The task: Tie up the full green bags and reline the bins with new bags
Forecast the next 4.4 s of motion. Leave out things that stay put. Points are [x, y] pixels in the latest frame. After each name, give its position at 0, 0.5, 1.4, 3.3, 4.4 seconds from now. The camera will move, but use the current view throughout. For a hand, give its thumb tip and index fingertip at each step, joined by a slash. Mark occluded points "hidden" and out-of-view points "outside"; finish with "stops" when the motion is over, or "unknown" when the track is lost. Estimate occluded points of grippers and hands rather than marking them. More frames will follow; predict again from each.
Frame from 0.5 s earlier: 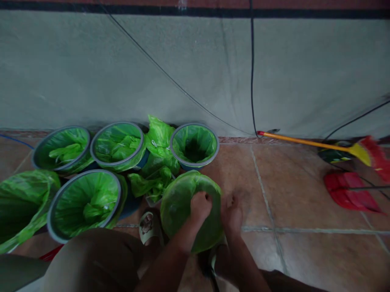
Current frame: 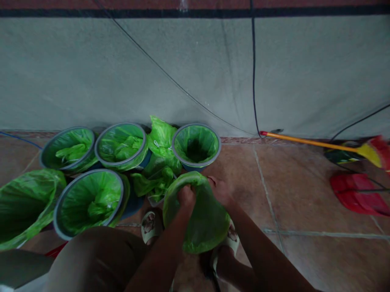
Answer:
left hand: [191, 188]/[191, 190] [196, 195]/[195, 197] [176, 189]/[178, 185] [186, 180]/[180, 168] [188, 184]/[188, 172]

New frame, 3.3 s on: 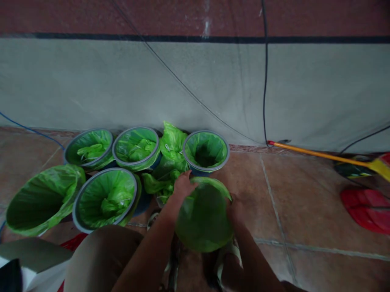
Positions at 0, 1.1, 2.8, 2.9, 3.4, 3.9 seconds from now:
left hand: [195, 183]/[189, 172] [196, 187]/[197, 175] [194, 173]/[193, 178] [196, 174]/[195, 179] [196, 184]/[197, 182] [196, 187]/[192, 172]
right hand: [227, 201]/[228, 198] [218, 188]/[216, 188] [229, 196]/[234, 193] [225, 186]/[225, 183] [212, 188]/[210, 183] unknown

